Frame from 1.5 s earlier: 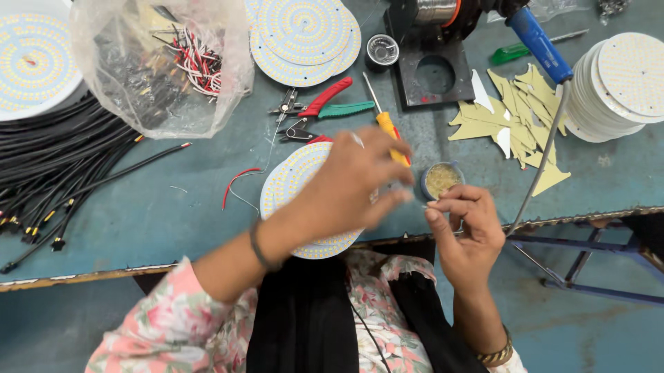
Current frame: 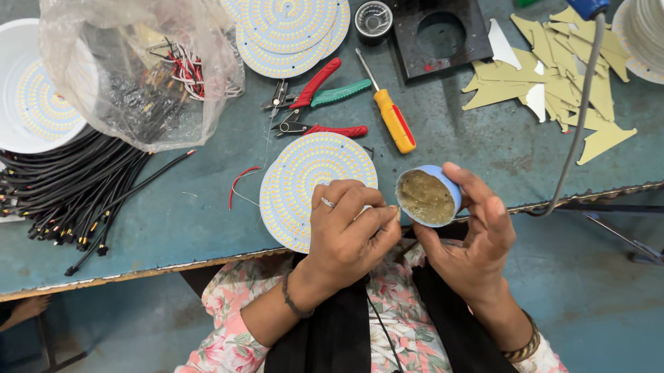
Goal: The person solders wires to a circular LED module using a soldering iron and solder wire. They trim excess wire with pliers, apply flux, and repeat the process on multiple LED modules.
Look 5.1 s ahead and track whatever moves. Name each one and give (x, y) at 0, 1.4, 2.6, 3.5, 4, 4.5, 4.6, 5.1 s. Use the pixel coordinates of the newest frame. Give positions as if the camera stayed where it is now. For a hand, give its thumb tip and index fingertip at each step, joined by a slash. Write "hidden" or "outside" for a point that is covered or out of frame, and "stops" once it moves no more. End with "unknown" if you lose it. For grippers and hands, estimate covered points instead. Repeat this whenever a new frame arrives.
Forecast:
small blue cup of flux: (427, 196) (433, 202) (440, 209) (453, 178) (460, 161) stops
round LED board: (316, 190) (316, 190) (316, 190) (352, 171) (280, 19) outside outside outside
left hand: (395, 218)/(390, 212) (387, 216)/(383, 210) (380, 210)/(377, 210) (256, 210)/(253, 208) (291, 210)/(288, 206) (297, 214)/(291, 211) (300, 212)/(294, 208) (298, 206)/(292, 205)
right hand: (411, 218)/(494, 204) (417, 227)/(516, 190) (428, 239)/(529, 182) (393, 156)/(400, 102) unknown

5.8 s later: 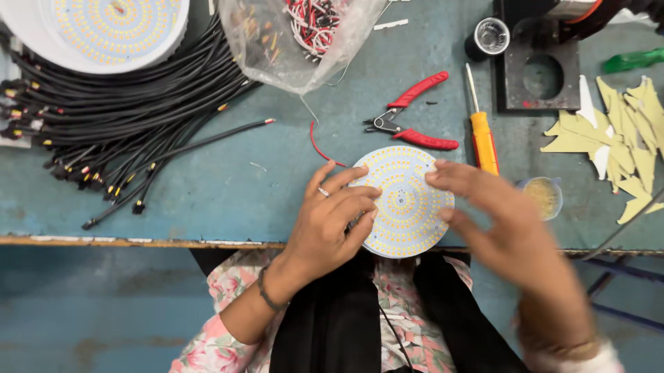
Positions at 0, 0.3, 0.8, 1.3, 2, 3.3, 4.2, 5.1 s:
red-handled cutting pliers: (408, 119) (408, 119) (408, 119) (408, 119) (408, 119) (415, 114) (398, 60) (241, 217)
left hand: (372, 214)/(369, 210) (376, 216)/(373, 212) (380, 217)/(382, 208) (400, 204)/(402, 198) (399, 206)/(397, 201) (408, 123)/(409, 98) (420, 62)/(401, 55) (265, 214)/(236, 151)
right hand: (438, 205)/(430, 170) (412, 238)/(430, 199) (415, 241)/(436, 195) (404, 255)/(423, 219) (411, 255)/(426, 217) (413, 258)/(430, 223) (510, 152)/(520, 133) (610, 54)/(603, 57)

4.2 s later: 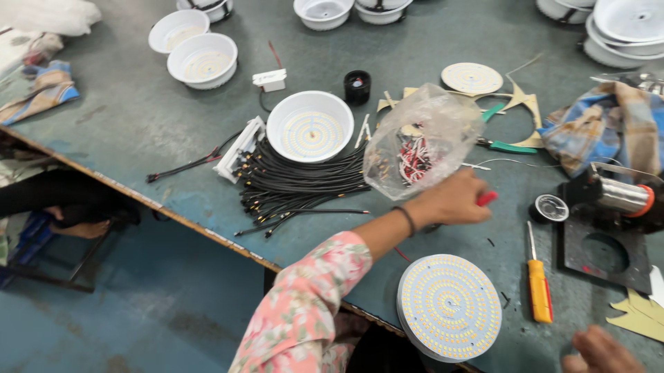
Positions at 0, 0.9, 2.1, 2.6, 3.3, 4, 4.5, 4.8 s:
red-handled cutting pliers: (472, 205) (336, 250) (385, 244) (389, 257) (413, 284) (445, 295) (451, 295) (451, 295)
left hand: (490, 211)/(476, 203) (349, 257)/(349, 212) (404, 259)/(381, 201) (389, 261)/(410, 220) (417, 292)/(381, 211) (447, 308)/(437, 249) (458, 312)/(446, 255) (462, 320)/(442, 257)
right hand: (581, 321)/(593, 305) outside unknown

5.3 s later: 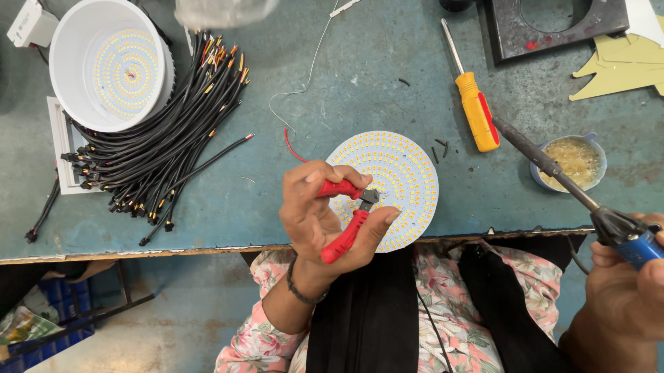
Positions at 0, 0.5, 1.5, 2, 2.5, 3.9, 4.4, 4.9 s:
red-handled cutting pliers: (350, 209) (347, 209) (348, 211) (347, 214) (344, 217) (112, 295) (124, 281) (124, 279)
blue soldering iron: (616, 228) (624, 227) (619, 193) (630, 186) outside (390, 173) (356, 179) (345, 178)
left hand: (396, 213)/(313, 175) (397, 213)/(319, 180) (406, 200)/(335, 170) (407, 203)/(335, 172) (392, 205)/(325, 180) (147, 269)/(50, 292) (161, 251)/(77, 269) (160, 245)/(81, 267)
right hand: (650, 272)/(638, 248) (658, 275)/(643, 253) (651, 203)/(658, 205) (658, 198)/(662, 199) outside (384, 168)/(394, 163) (342, 181)/(353, 165) (330, 182)/(343, 164)

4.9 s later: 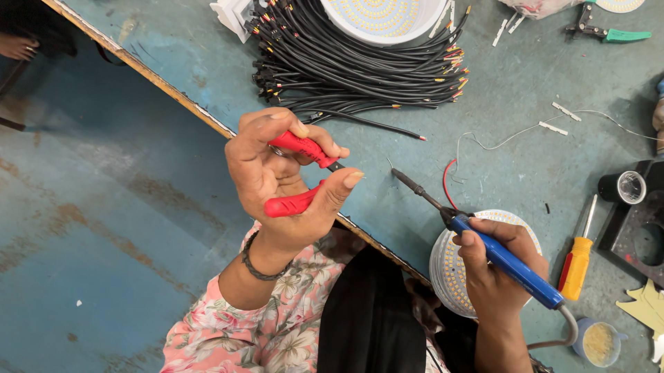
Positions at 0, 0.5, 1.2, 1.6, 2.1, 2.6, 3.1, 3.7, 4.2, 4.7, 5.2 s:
red-handled cutting pliers: (303, 171) (343, 183) (530, 268) (533, 262) (530, 260) (535, 259) (535, 259) (533, 258) (533, 258) (537, 260) (540, 245)
blue soldering iron: (477, 237) (583, 273) outside outside outside outside outside (576, 367) outside (592, 372) outside
left hand: (360, 173)/(285, 126) (395, 192)/(332, 134) (568, 296)/(575, 227) (568, 289)/(578, 225) (567, 289)/(579, 227) (575, 292)/(589, 229) (577, 293)/(590, 228) (577, 292)/(587, 229) (578, 293)/(587, 230) (579, 297)/(595, 232) (566, 301)/(579, 226)
right hand: (466, 231)/(478, 225) (617, 280)/(585, 276) outside outside outside outside outside (584, 365)/(595, 372) outside outside outside

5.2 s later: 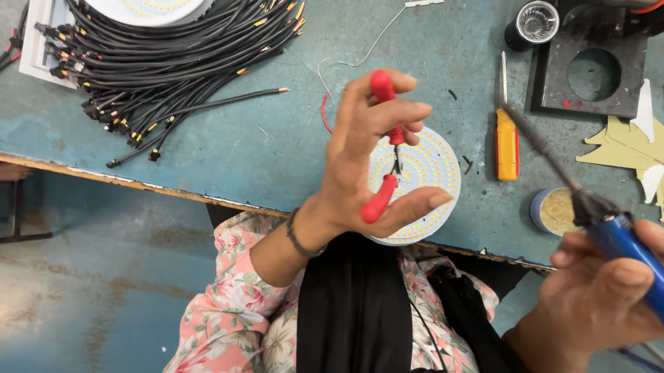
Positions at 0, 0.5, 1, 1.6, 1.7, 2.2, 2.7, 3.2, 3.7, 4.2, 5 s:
red-handled cutting pliers: (390, 150) (355, 185) (381, 159) (380, 165) (382, 165) (341, 141) (203, 119) (164, 136) (161, 138) (280, 166) (366, 200)
blue soldering iron: (607, 228) (470, 153) (457, 132) (454, 134) (455, 134) (502, 155) (428, 193) (365, 172) (367, 165) (606, 253) (601, 268)
left hand: (447, 195)/(410, 113) (398, 184)/(401, 165) (389, 189)/(392, 170) (388, 184)/(386, 171) (389, 183)/(385, 172) (352, 156)/(370, 130) (224, 113)/(218, 94) (187, 126)/(170, 108) (184, 127)/(173, 109) (306, 177)/(309, 155) (383, 214)/(372, 189)
right hand: (622, 275)/(618, 241) (414, 198)/(458, 166) (422, 177)/(445, 148) (420, 178)/(444, 147) (419, 177)/(443, 148) (460, 183)/(491, 160) (422, 183)/(424, 173) (353, 165)/(360, 152) (360, 158)/(367, 147) outside/(648, 259) (647, 268)/(632, 285)

